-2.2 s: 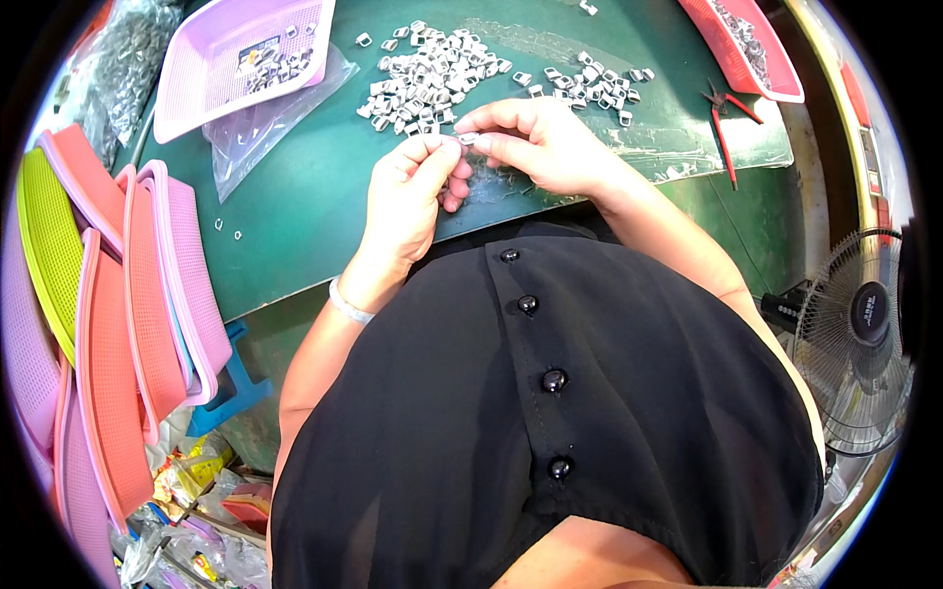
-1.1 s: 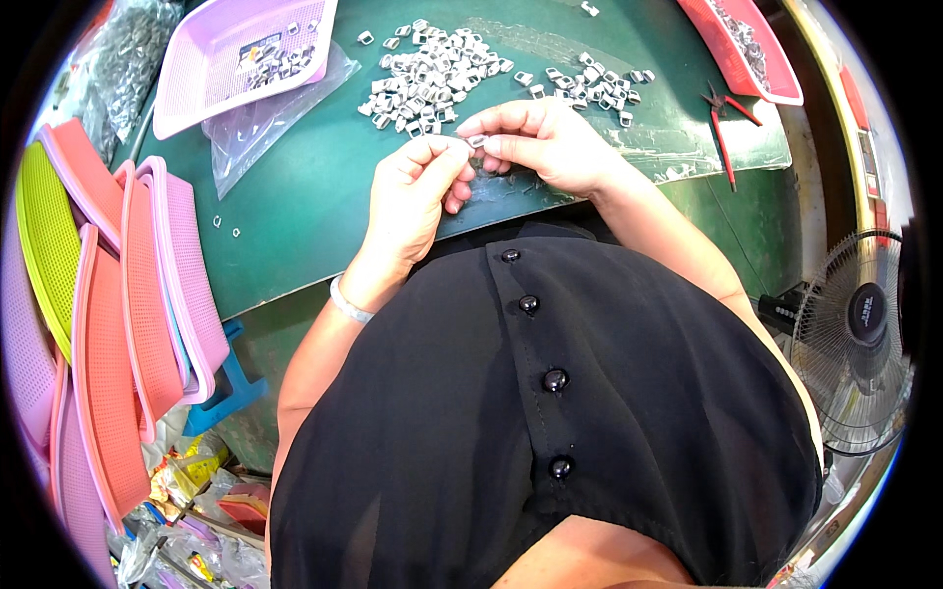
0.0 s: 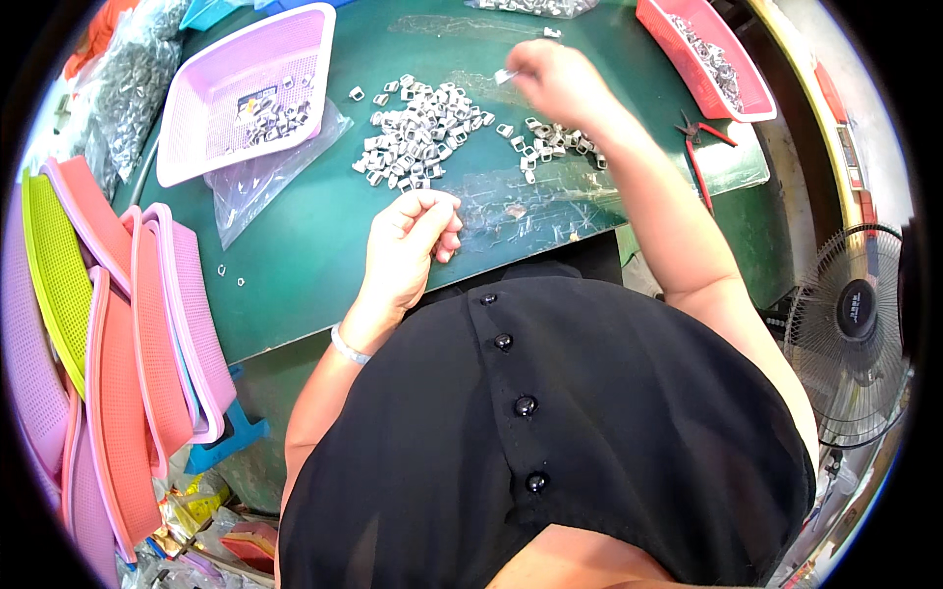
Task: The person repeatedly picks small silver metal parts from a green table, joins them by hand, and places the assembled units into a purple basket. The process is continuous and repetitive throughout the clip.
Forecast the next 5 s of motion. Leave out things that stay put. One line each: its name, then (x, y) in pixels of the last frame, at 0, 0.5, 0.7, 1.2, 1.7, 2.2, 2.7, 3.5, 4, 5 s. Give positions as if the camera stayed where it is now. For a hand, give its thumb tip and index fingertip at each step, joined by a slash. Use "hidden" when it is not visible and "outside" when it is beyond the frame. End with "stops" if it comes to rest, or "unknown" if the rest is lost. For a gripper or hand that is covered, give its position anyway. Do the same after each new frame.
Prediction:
small silver metal part: (504, 77) (569, 72) stops
small silver metal part: (488, 119) (488, 119) (488, 118) (453, 184) (449, 191) (452, 189) (459, 197) (462, 198) (446, 206) hidden
right hand: (517, 77)/(516, 68) (493, 124)/(494, 109) (493, 121)/(494, 107) (465, 188)/(434, 154) (461, 192)/(432, 141) (466, 193)/(438, 139) (470, 201)/(448, 138) (472, 205)/(447, 140) (504, 134)/(491, 114) (461, 201)/(457, 189)

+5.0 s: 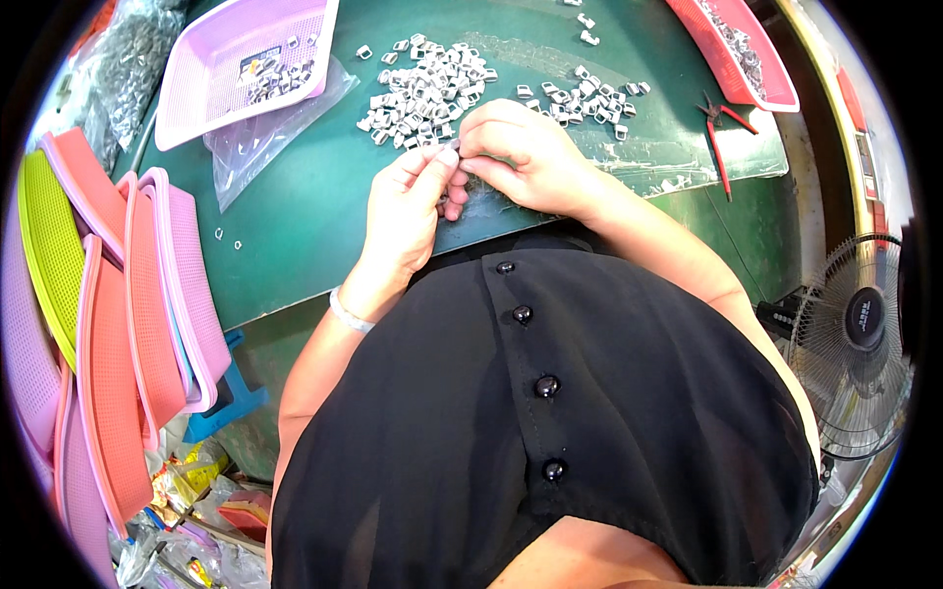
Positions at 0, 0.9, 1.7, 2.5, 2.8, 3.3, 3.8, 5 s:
small silver metal part: (454, 144) (472, 156) hidden hidden hidden hidden hidden hidden
small silver metal part: (489, 74) (489, 74) (491, 75) (459, 152) (463, 154) (471, 154) (469, 157) (463, 164)
left hand: (449, 154)/(460, 154) (465, 172)/(472, 155) (461, 173)/(473, 159) (453, 161)/(465, 160) (455, 160)/(464, 165) (461, 162)/(468, 167) (458, 165)/(466, 168) (461, 172)/(469, 160)
right hand: (470, 163)/(466, 151) (492, 159)/(485, 148) (499, 75)/(500, 66) (477, 152)/(478, 143) (481, 156)/(479, 145) (486, 154)/(482, 149) (482, 160)/(480, 156) (482, 172)/(478, 158)

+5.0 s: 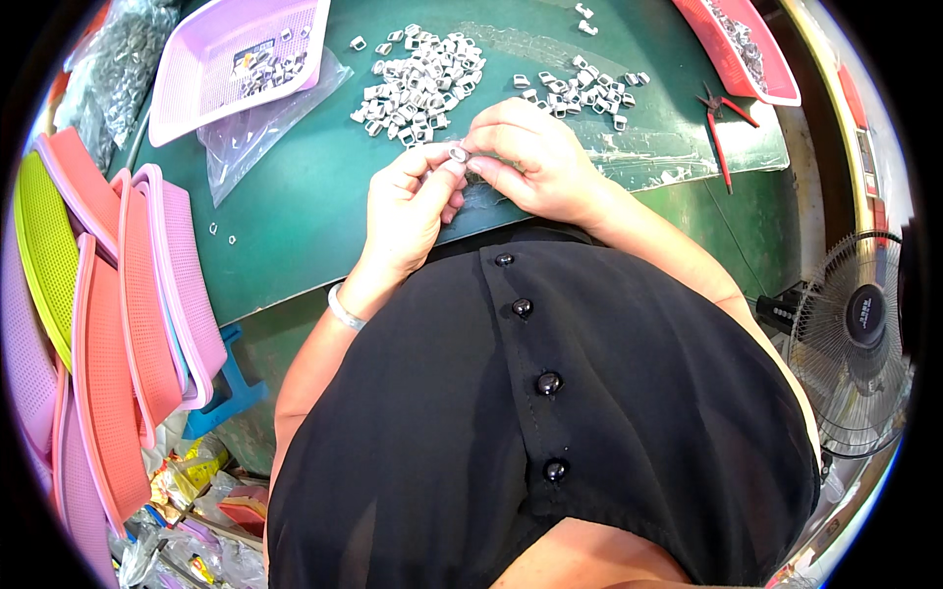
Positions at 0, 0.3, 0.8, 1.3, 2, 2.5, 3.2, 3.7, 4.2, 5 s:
small silver metal part: (458, 155) (467, 153) (473, 156) (480, 163) (474, 157) (471, 152) (423, 164) hidden hidden hidden
small silver metal part: hidden hidden hidden hidden hidden hidden hidden (472, 66) (460, 95) (450, 139)
left hand: (457, 163)/(465, 150) (465, 166)/(463, 163) (473, 174)/(464, 166) (480, 185)/(466, 172) (474, 169)/(467, 168) (468, 167)/(469, 161) (424, 163)/(439, 143) (435, 154)/(454, 150) (429, 141)/(447, 134) (431, 141)/(444, 149)
right hand: (478, 163)/(474, 149) (481, 161)/(477, 153) (480, 160)/(470, 157) (484, 166)/(469, 158) (482, 160)/(470, 156) (487, 153)/(473, 140) (492, 75)/(487, 60) (476, 69)/(480, 61) (468, 101)/(467, 85) (468, 145)/(462, 126)

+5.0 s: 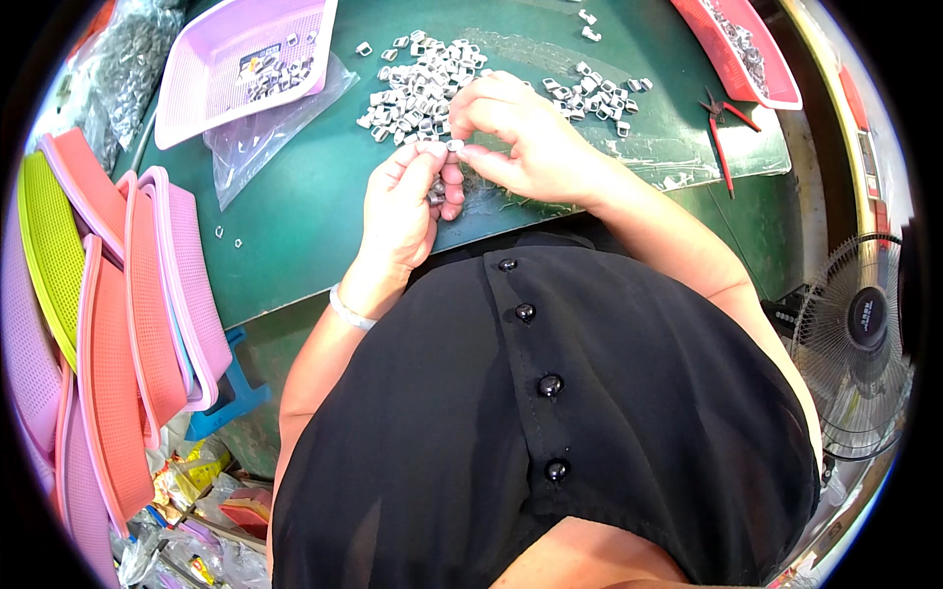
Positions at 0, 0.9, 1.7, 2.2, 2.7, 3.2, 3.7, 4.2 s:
small silver metal part: hidden hidden hidden (472, 105) (454, 143) (467, 144) hidden hidden
left hand: (437, 148)/(449, 155) (455, 153)/(459, 151) (442, 153)/(457, 149) (444, 148)/(455, 145) (442, 148)/(454, 153) (448, 152)/(460, 157) (453, 152)/(465, 160) unknown
right hand: (473, 151)/(467, 133) (487, 140)/(475, 111) (496, 89)/(495, 83) (482, 108)/(466, 78) (472, 148)/(440, 109) (484, 150)/(459, 123) (493, 91)/(488, 75) (494, 100)/(491, 90)

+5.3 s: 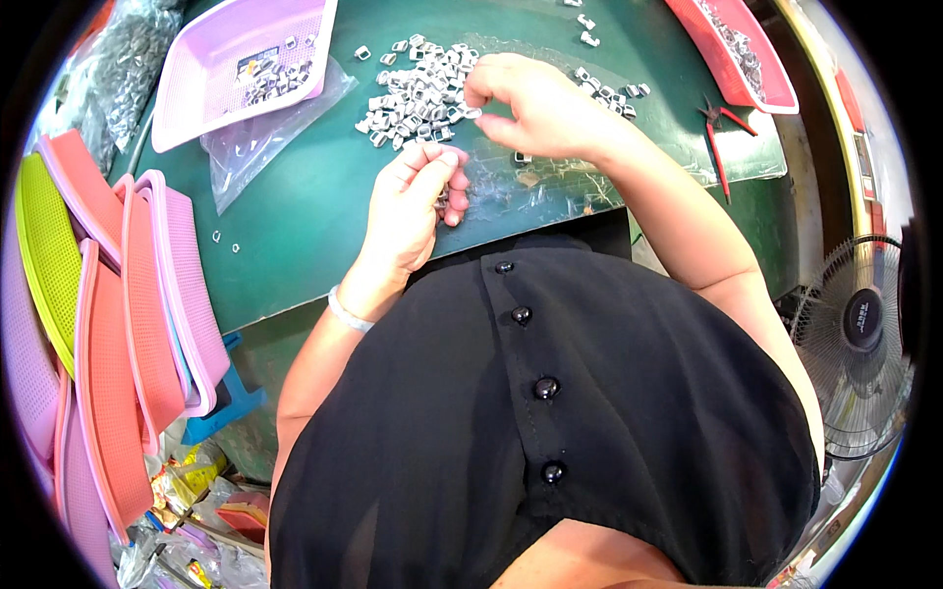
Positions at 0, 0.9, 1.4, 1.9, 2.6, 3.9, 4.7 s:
small silver metal part: (473, 113) (464, 152) (508, 147) stops
small silver metal part: hidden hidden hidden hidden (469, 118) (474, 159) (467, 165)
right hand: (488, 119)/(480, 102) (482, 158)/(477, 139) (518, 136)/(511, 117) (476, 104)/(471, 89) (481, 124)/(474, 105) (488, 164)/(485, 148) (483, 165)/(476, 148)

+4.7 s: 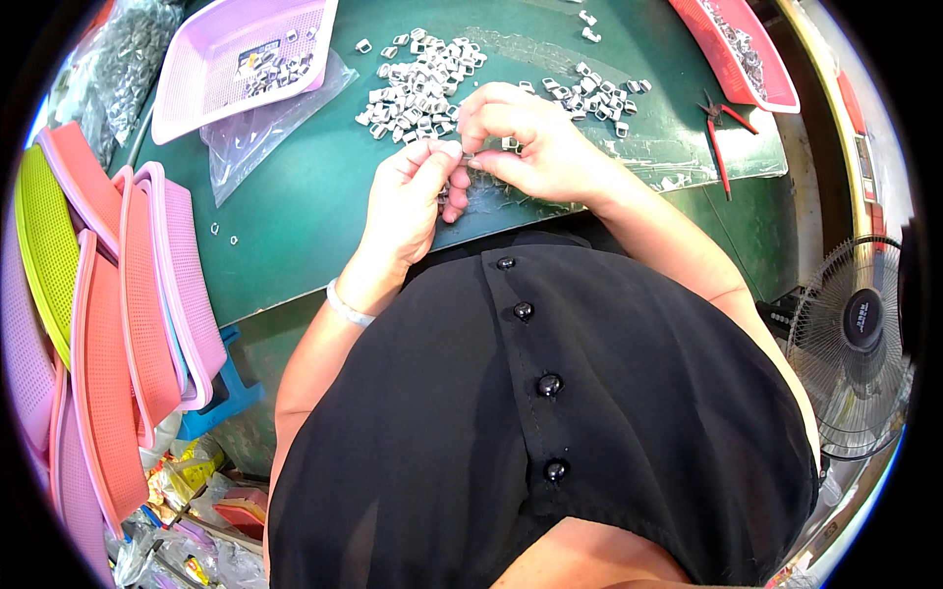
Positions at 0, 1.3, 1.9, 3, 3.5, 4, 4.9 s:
small silver metal part: hidden (462, 128) (465, 144) (462, 149) (460, 146) (451, 147) hidden
handful of silver metal parts: (443, 194) (438, 189) (439, 194) (441, 199) (440, 199) (432, 191) (249, 49)
left hand: (450, 147)/(460, 158) (448, 152)/(457, 149) (449, 150)/(453, 152) (455, 156)/(458, 154) (453, 152)/(458, 152) (441, 150)/(450, 147) (238, 22)/(251, 16)
right hand: (483, 158)/(476, 140) (472, 132)/(475, 119) (479, 149)/(477, 142) (481, 154)/(475, 140) (480, 152)/(476, 139) (477, 148)/(467, 118) (467, 117)/(468, 108)

